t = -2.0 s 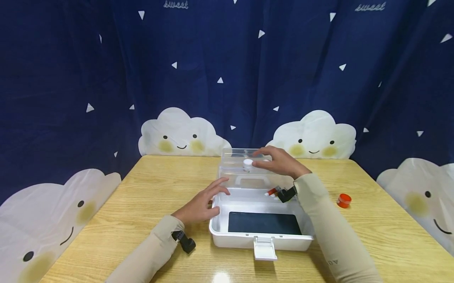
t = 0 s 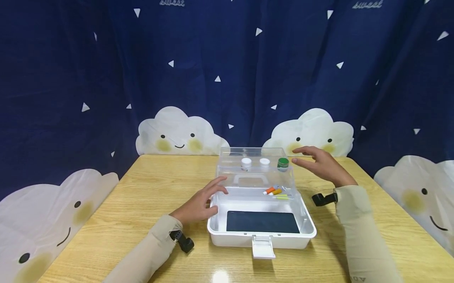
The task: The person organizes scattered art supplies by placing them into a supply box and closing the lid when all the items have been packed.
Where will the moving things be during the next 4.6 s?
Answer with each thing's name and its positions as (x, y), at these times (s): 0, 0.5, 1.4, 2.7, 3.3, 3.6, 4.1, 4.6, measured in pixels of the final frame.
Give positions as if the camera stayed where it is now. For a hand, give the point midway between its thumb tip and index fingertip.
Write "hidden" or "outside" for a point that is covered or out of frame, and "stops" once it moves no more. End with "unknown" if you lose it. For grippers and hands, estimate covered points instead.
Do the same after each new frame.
right hand: (294, 156) (306, 156) (322, 161) (331, 177) (332, 180) (333, 182) (334, 186) (335, 189)

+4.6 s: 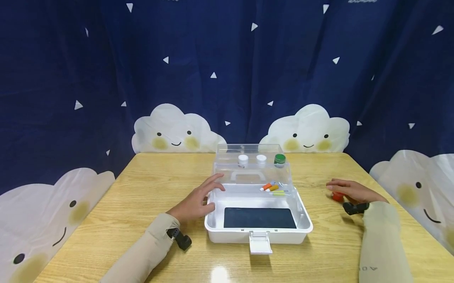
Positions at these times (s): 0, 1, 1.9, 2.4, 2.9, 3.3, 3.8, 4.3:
small paint jar with red lid: (338, 196) (339, 192) (337, 192) (335, 191) (334, 191) (334, 189) (333, 185) (329, 179)

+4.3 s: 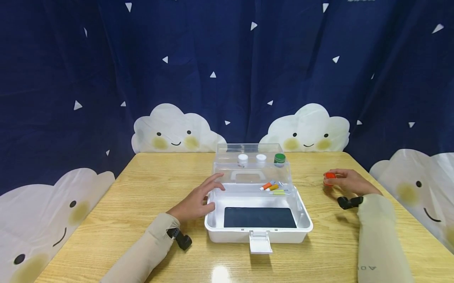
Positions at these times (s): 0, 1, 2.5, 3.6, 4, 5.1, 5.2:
small paint jar with red lid: (329, 178) (326, 156) (306, 151) (296, 153) (285, 155) (263, 148) (260, 148)
right hand: (326, 177) (323, 155) (303, 151) (293, 153) (282, 155) (260, 149) (257, 149)

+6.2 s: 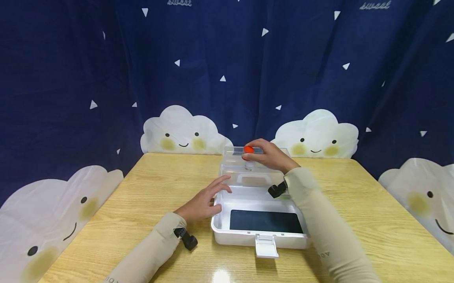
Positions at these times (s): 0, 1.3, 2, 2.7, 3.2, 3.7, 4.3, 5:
small paint jar with red lid: (248, 152) (233, 160) stops
right hand: (246, 153) (231, 161) (230, 164) (231, 163) (232, 164) (235, 164) (246, 162) (257, 159)

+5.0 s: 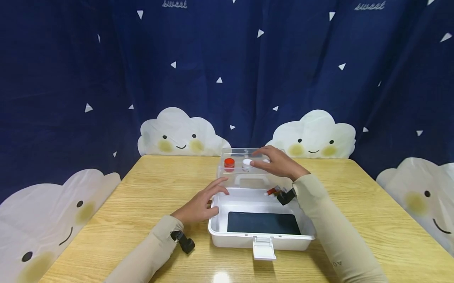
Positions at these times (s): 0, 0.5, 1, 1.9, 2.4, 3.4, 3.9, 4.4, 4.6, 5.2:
left hand: (225, 201) (225, 201) (226, 202) (225, 195) (225, 196) (210, 164) (212, 160) (215, 163) (216, 164) (220, 170)
right hand: (253, 160) (267, 158) (278, 157) (286, 154) (298, 155) (298, 159) (297, 160) (297, 160) (296, 162) (292, 168)

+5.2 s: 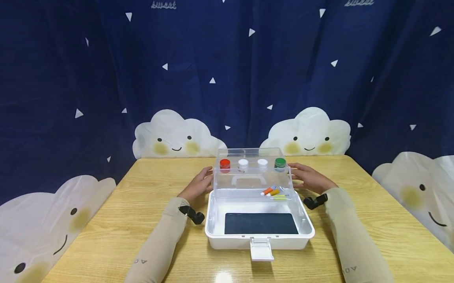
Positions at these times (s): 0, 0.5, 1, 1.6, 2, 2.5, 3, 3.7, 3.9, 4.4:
white supply box with clear hinged lid: (257, 204) (257, 204) (257, 204) (257, 203) (257, 203) (257, 202) (256, 199) (255, 194) stops
left hand: (215, 171) (217, 171) (219, 175) (218, 175) (219, 172) (217, 167) (215, 163) (214, 159) stops
right hand: (287, 167) (287, 172) (287, 173) (287, 173) (287, 170) (290, 166) (292, 162) (294, 157) (293, 157) (299, 151)

